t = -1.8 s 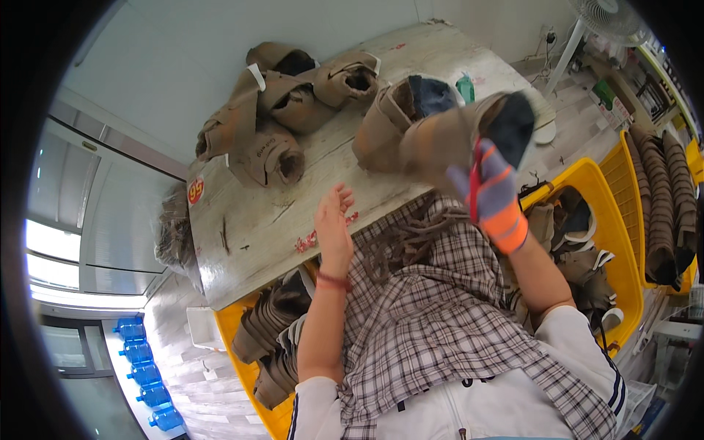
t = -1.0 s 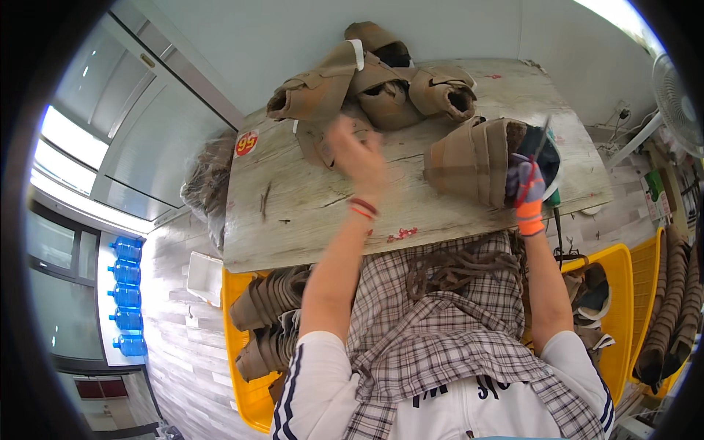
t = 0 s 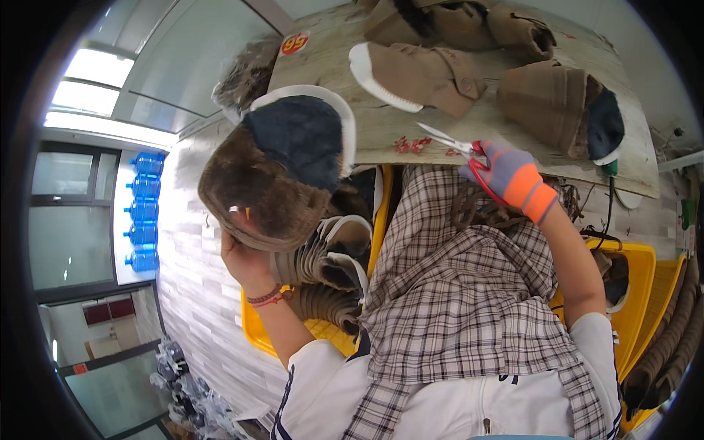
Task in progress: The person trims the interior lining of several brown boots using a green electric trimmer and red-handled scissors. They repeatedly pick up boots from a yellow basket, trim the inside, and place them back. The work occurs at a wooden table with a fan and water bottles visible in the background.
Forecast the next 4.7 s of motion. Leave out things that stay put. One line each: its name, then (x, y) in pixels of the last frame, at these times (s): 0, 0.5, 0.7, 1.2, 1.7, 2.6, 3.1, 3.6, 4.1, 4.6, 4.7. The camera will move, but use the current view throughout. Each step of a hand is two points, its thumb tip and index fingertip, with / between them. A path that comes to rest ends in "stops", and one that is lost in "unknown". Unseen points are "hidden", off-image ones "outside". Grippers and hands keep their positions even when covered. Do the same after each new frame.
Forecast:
red-handled scissors: (466, 148) (483, 187) (456, 236) (432, 252) (434, 242) (435, 232) (469, 215) (643, 152) (608, 107) (621, 141) (605, 146)
brown fur-lined boot upper: (277, 167) (418, 232) (421, 232) (416, 231) (410, 230) (406, 230) (433, 220) (641, 178) (602, 128) (600, 123) (603, 121)
left hand: (226, 226)/(232, 205) (350, 227)/(362, 223) (355, 230)/(369, 225) (354, 238)/(366, 227) (353, 234)/(365, 221) (357, 239)/(370, 232) (358, 220)/(379, 208) (481, 91)/(480, 86) (510, 70)/(504, 70) (480, 142)/(479, 122) (433, 152)/(425, 135)
right hand: (465, 169)/(482, 153) (498, 201)/(500, 179) (472, 244)/(476, 227) (455, 261)/(460, 246) (457, 253)/(461, 239) (456, 241)/(460, 223) (451, 241)/(458, 218) (622, 153)/(635, 149) (587, 106)/(587, 97) (609, 128)/(614, 129) (589, 129)/(594, 125)

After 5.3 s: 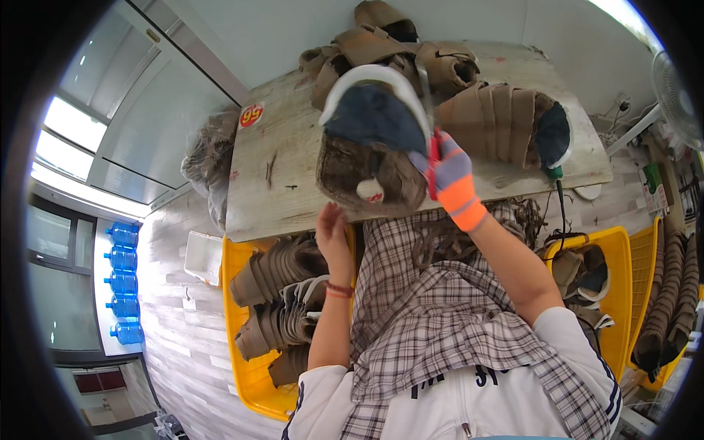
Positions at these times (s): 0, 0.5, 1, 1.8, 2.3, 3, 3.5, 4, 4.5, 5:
red-handled scissors: (432, 134) (466, 261) (469, 273) (386, 286) (394, 280) (402, 291) (418, 224) (548, 123) (545, 136) (562, 175)
brown fur-lined boot upper: (374, 143) (403, 255) (391, 274) (378, 289) (373, 286) (375, 287) (445, 228) (561, 138) (542, 142) (546, 141)
brown fur-lined boot upper: (328, 79) (328, 79) (328, 79) (328, 79) (328, 79) (328, 79) (328, 79) (328, 79) (328, 79) (339, 93)
left hand: (341, 220)/(332, 204) (348, 284)/(350, 267) (346, 300)/(353, 294) (336, 308)/(341, 299) (336, 309)/(341, 299) (337, 307)/(342, 299) (378, 248)/(382, 225) (431, 119)/(439, 118) (428, 113)/(434, 114) (308, 106)/(312, 106)
right hand: (413, 154)/(422, 138) (439, 278)/(438, 262) (459, 291)/(458, 290) (408, 283)/(411, 277) (416, 283)/(416, 279) (425, 294)/(423, 283) (404, 267)/(416, 237) (534, 140)/(542, 129) (533, 138)/(533, 132) (552, 174)/(544, 166)

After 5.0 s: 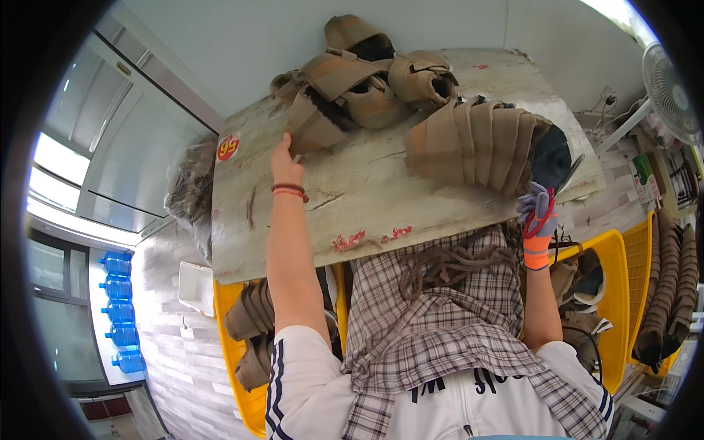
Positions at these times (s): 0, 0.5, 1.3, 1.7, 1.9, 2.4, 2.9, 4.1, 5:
red-handled scissors: (553, 194) (478, 223) (377, 311) (363, 317) (367, 322) (381, 306) (384, 319) (555, 131) (564, 189)
brown fur-lined boot upper: (316, 121) (228, 239) (345, 316) (358, 317) (360, 317) (362, 313) (364, 310) (547, 155) (541, 162)
brown fur-lined boot upper: (336, 73) (336, 73) (336, 73) (336, 73) (336, 73) (336, 73) (336, 73) (336, 73) (317, 258)
left hand: (285, 136)/(289, 135) (186, 288)/(190, 270) (282, 335)/(292, 318) (296, 332)/(308, 317) (297, 332)/(309, 317) (299, 333)/(310, 317) (302, 332)/(313, 314) (404, 135)/(411, 134) (336, 278)/(336, 276)
right hand: (543, 193)/(533, 185) (467, 242)/(472, 219) (396, 309)/(393, 293) (384, 309)/(384, 300) (385, 310)/(383, 303) (402, 303)/(398, 292) (407, 325)/(408, 305) (528, 150)/(533, 136) (554, 184)/(542, 177)

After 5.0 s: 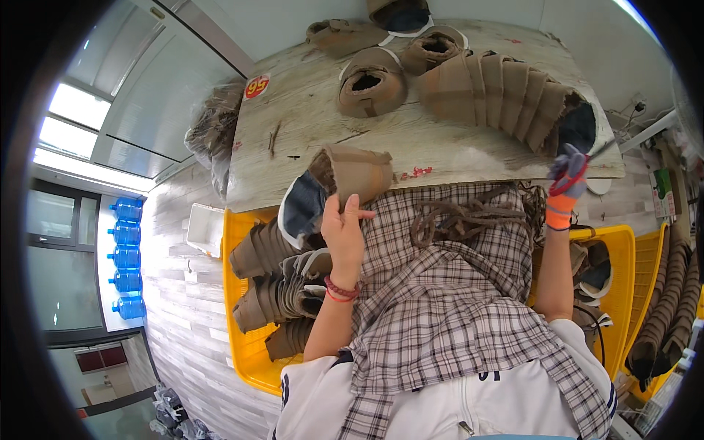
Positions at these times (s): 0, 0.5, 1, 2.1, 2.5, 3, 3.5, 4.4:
red-handled scissors: (585, 162) (425, 226) (401, 244) (400, 227) (395, 264) (391, 263) (415, 198) (579, 99)
brown fur-lined boot upper: (336, 189) (378, 249) (372, 254) (372, 258) (372, 256) (374, 257) (455, 206) (569, 122)
left hand: (353, 202)/(353, 202) (337, 216)/(338, 210) (319, 271)/(326, 259) (330, 268)/(333, 260) (337, 285)/(339, 278) (333, 287)/(337, 278) (380, 224)/(388, 202) (427, 76)/(440, 81)
right hand: (576, 154)/(566, 147) (418, 247)/(421, 231) (418, 253)/(420, 236) (413, 236)/(418, 220) (413, 269)/(416, 256) (408, 266)/(411, 253) (399, 244)/(416, 210) (553, 100)/(559, 94)

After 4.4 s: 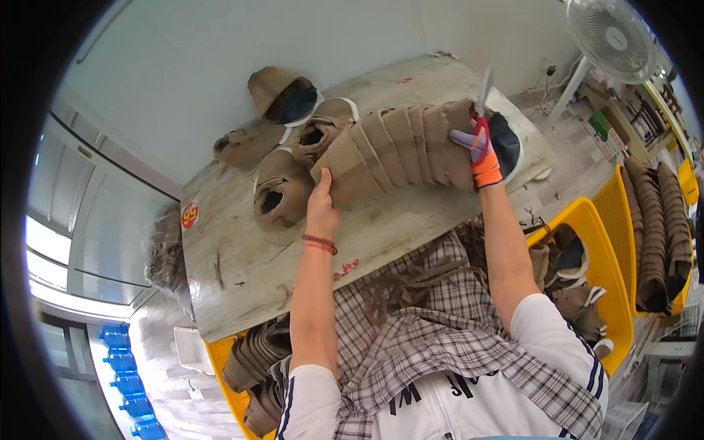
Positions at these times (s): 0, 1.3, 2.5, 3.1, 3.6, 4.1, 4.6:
red-handled scissors: (481, 115) (364, 323) (362, 334) (359, 305) (346, 305) stops
nested stack of brown boot uppers: (398, 148) (385, 199) stops
brown fur-lined boot upper: (479, 145) (454, 178) stops
brown fur-lined boot upper: (283, 189) (347, 329) (348, 331) stops
left hand: (323, 170)/(340, 165) (294, 363)/(303, 352) (302, 362)/(311, 350) (295, 343)/(304, 325) (305, 330)/(308, 315) (309, 334)/(313, 320) (301, 336)/(308, 325)
right hand: (454, 131)/(459, 120) (383, 324)/(378, 309) (382, 334)/(376, 320) (377, 303)/(374, 289) (366, 293)/(363, 286) (369, 291)/(367, 282) (367, 298)/(363, 285)

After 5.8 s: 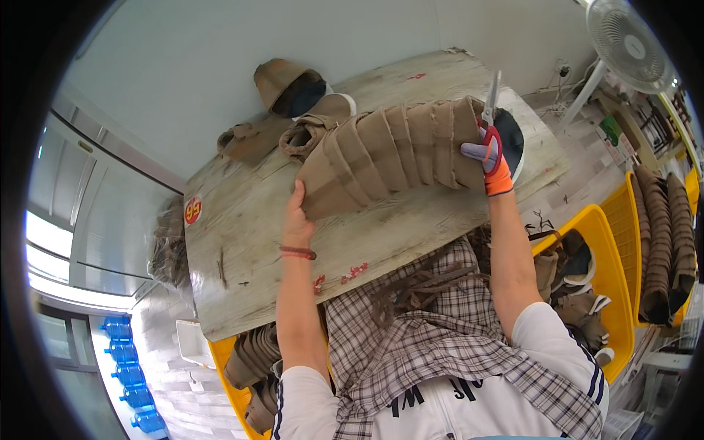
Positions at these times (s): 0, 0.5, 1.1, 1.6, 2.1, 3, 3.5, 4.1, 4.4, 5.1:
red-handled scissors: (488, 123) (494, 164) (463, 232) (365, 331) (357, 335) (368, 335) (375, 325) (392, 325) (544, 198) (461, 120)
nested stack of brown boot uppers: (394, 148) (392, 167) (392, 167) (392, 167) (392, 167) (392, 167) (392, 167) (392, 167) (392, 167) (371, 148)
brown fur-lined boot upper: (484, 143) (486, 159) (486, 159) (486, 159) (486, 159) (486, 159) (486, 159) (486, 159) (486, 159) hidden
brown fur-lined boot upper: (316, 126) (316, 126) (215, 279) (348, 323) (350, 325) (353, 327) (355, 327) (397, 297) (520, 194) (471, 144)
left hand: (301, 183)/(315, 175) (272, 172)/(262, 155) (188, 343)/(192, 324) (300, 363)/(307, 347) (302, 363)/(309, 345) (304, 361)/(312, 344) (303, 360)/(312, 343) (336, 329)/(338, 306) (300, 249)/(303, 238) (284, 174)/(298, 169)
right hand: (460, 145)/(464, 130) (480, 170)/(474, 163) (448, 245)/(444, 226) (384, 330)/(379, 315) (375, 332)/(378, 321) (387, 325)/(385, 318) (395, 326)/(390, 310) (368, 360)/(374, 313) (503, 200)/(517, 194) (442, 133)/(442, 122)

